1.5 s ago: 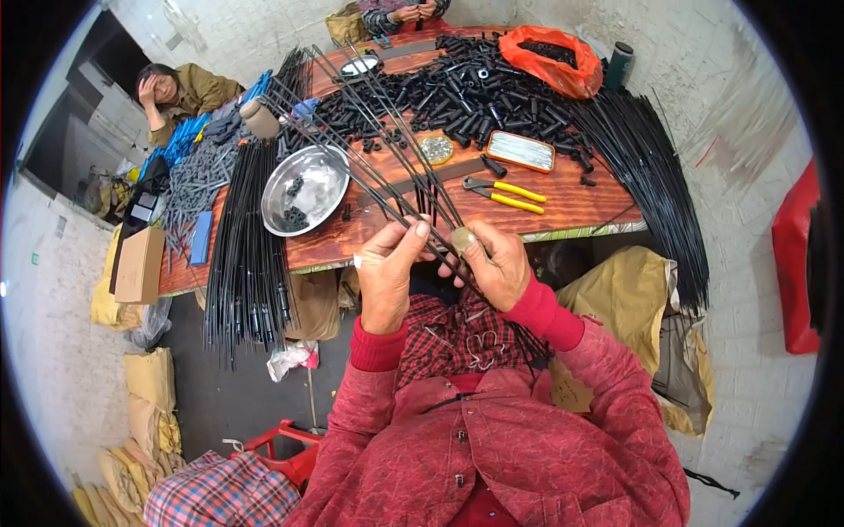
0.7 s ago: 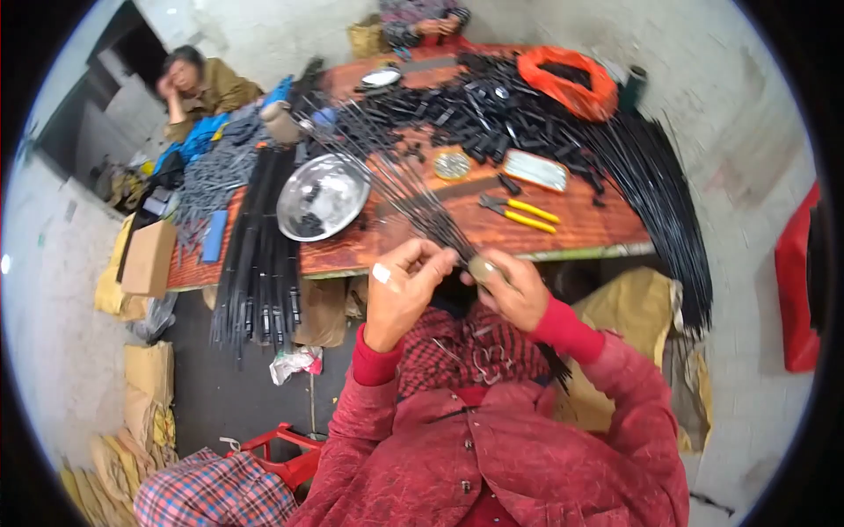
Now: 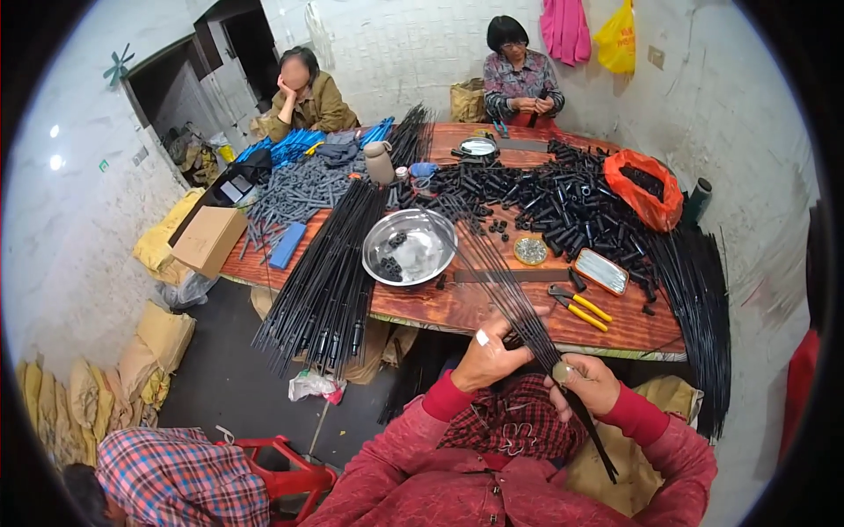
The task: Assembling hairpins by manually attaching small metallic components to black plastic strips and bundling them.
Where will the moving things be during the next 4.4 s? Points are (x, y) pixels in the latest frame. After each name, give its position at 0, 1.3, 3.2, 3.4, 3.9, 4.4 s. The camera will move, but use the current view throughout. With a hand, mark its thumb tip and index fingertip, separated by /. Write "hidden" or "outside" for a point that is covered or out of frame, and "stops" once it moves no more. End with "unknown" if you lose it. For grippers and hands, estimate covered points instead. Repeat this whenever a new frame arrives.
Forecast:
bundle of thin black ribs: (530, 329) (535, 350) (583, 296) (544, 282) (522, 303) (513, 323)
left hand: (535, 342)/(543, 311) (531, 364)/(553, 348) (533, 342)/(551, 324) (515, 259)/(533, 245) (497, 283)/(505, 276) (505, 289)/(513, 277)
right hand: (562, 368)/(550, 384) (546, 367)/(531, 380) (587, 324)/(573, 337) (554, 303)/(541, 310) (526, 328)/(516, 333) (507, 365)/(498, 369)

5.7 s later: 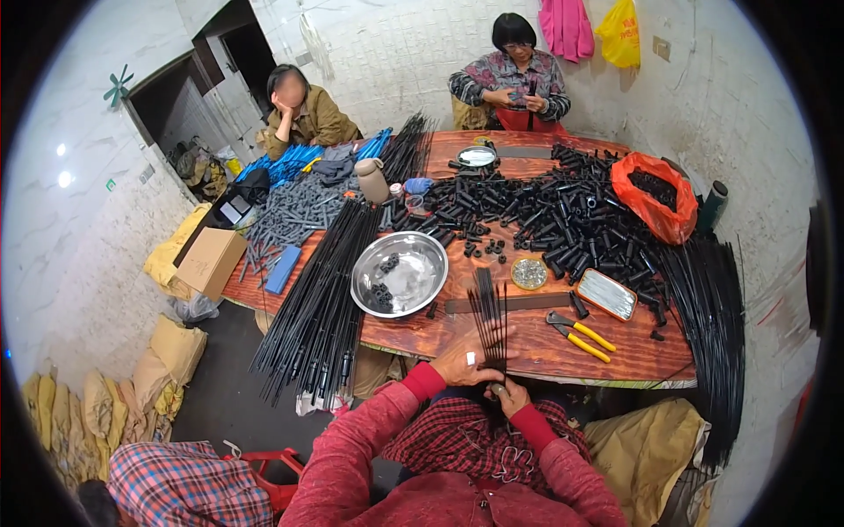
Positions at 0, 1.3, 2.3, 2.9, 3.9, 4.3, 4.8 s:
bundle of thin black ribs: (493, 353) (492, 334) (489, 331) (490, 329) (489, 330) (491, 332) (488, 337)
left hand: (501, 376)/(520, 347) (499, 368)/(513, 341) (489, 356)/(500, 340) (490, 351)/(499, 337) (491, 348)/(499, 337) stops
right hand: (497, 385)/(490, 383) (490, 372)/(492, 346) (482, 368)/(479, 334) (476, 370)/(483, 345) (612, 279)/(612, 278) (551, 294)/(545, 290) (532, 345)/(519, 328)

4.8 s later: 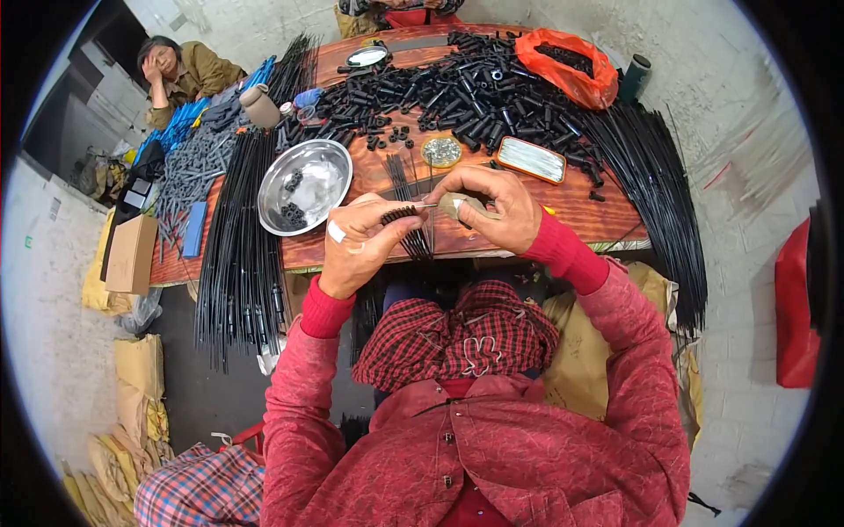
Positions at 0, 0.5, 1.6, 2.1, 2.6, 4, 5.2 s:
thin silver wire: (430, 206) (428, 208) (433, 207) (429, 206) hidden hidden (369, 257)
left hand: (410, 223)/(415, 209) (409, 224)/(414, 210) (427, 225)/(428, 207) (427, 224)/(427, 213) (432, 230)/(429, 213) (449, 254)/(447, 219) (431, 263)/(436, 216)
right hand: (457, 211)/(438, 197) (456, 211)/(436, 200) (459, 210)/(447, 199) (456, 208)/(447, 196) (438, 219)/(436, 200) (414, 256)/(409, 239) (416, 277)/(397, 235)

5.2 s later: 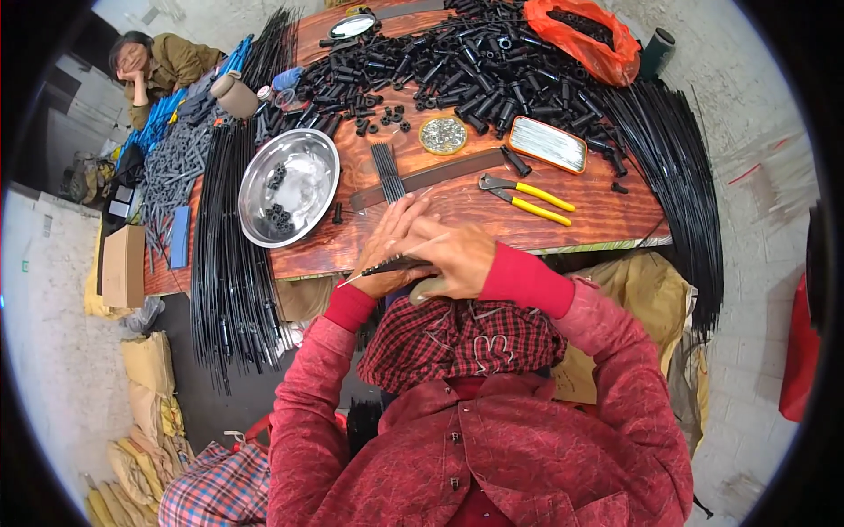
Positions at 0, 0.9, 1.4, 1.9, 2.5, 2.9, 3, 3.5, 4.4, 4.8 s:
bundle of thin black ribs: (400, 224) (398, 218) (416, 221) (412, 222) (405, 219) (409, 231) (409, 232) (408, 230) (405, 234) (412, 242)
thin silver wire: (367, 270) (403, 286) (382, 288) (409, 287) (394, 288) (401, 326) (403, 327) (385, 304) (334, 278) (399, 330)
left hand: (437, 268)/(442, 215) (428, 257)/(428, 214) (436, 263)/(435, 212) (438, 277)/(423, 213) (434, 263)/(414, 198) (406, 240)/(419, 207) (406, 238)/(419, 206) (434, 258)/(418, 204) (423, 271)/(415, 203) (436, 273)/(418, 209)
right hand: (421, 295)/(397, 249) (408, 287)/(397, 274) (450, 262)/(425, 229) (551, 156)/(555, 153) (519, 109)/(523, 105) (418, 142)/(416, 137) (415, 143)/(415, 137) (483, 136)/(478, 131) (552, 140)/(550, 139) (529, 134)/(526, 129)

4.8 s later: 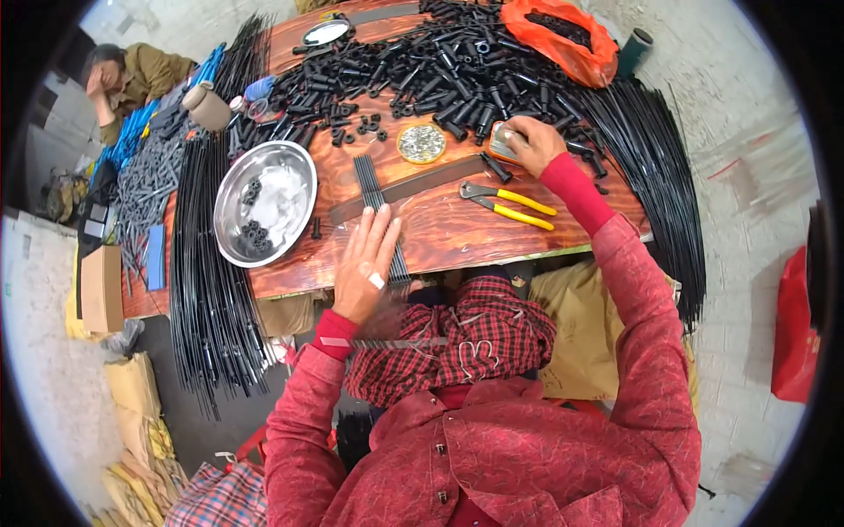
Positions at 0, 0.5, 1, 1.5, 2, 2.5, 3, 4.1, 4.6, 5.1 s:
bundle of thin black ribs: (392, 253) (402, 288) (404, 291) (395, 297) (395, 297) (395, 297) (397, 299) (397, 297) (399, 310) (401, 312)
thin silver wire: (385, 344) (435, 436) (439, 440) (433, 446) (431, 449) (424, 443) (434, 449) (438, 448) (443, 454) (431, 457)
left hand: (418, 283)/(396, 219) (425, 289)/(400, 231) (423, 288)/(401, 232) (386, 279)/(394, 241) (402, 284)/(394, 241) (413, 290)/(393, 241) (413, 290)/(395, 241) (393, 280)/(393, 241) (397, 297)/(398, 255) (389, 289)/(397, 248)
right hand: (507, 136)/(503, 131) (389, 161)/(384, 154) (386, 165)/(382, 159) (373, 172)/(368, 166) (373, 173)/(371, 168) (374, 173)/(368, 166) (374, 171)/(362, 165) (358, 188)/(341, 171) (429, 317)/(391, 308) (405, 351)/(387, 346)

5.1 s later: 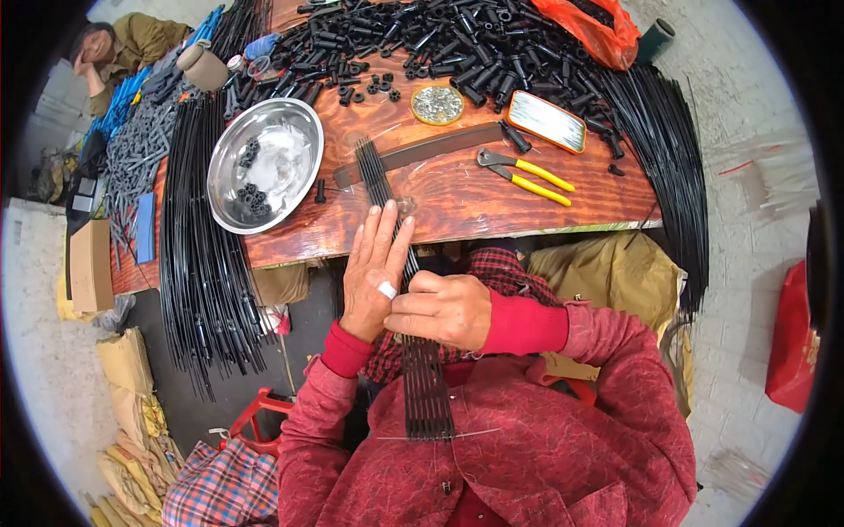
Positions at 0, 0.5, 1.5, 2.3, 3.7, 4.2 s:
bundle of thin black ribs: (411, 283) (412, 272) (400, 270) (403, 268) (408, 279) (408, 277)
thin silver wire: (438, 437) (435, 388) (374, 401) (407, 399) (448, 401) (445, 403)
left hand: (397, 258)/(408, 215) (416, 276)/(418, 231) (421, 291)/(409, 237) stops
right hand: (415, 325)/(397, 320) (419, 319)/(402, 317) (593, 135)/(588, 125) (561, 120)/(561, 117) (406, 136)/(387, 133) (405, 136)/(387, 133)

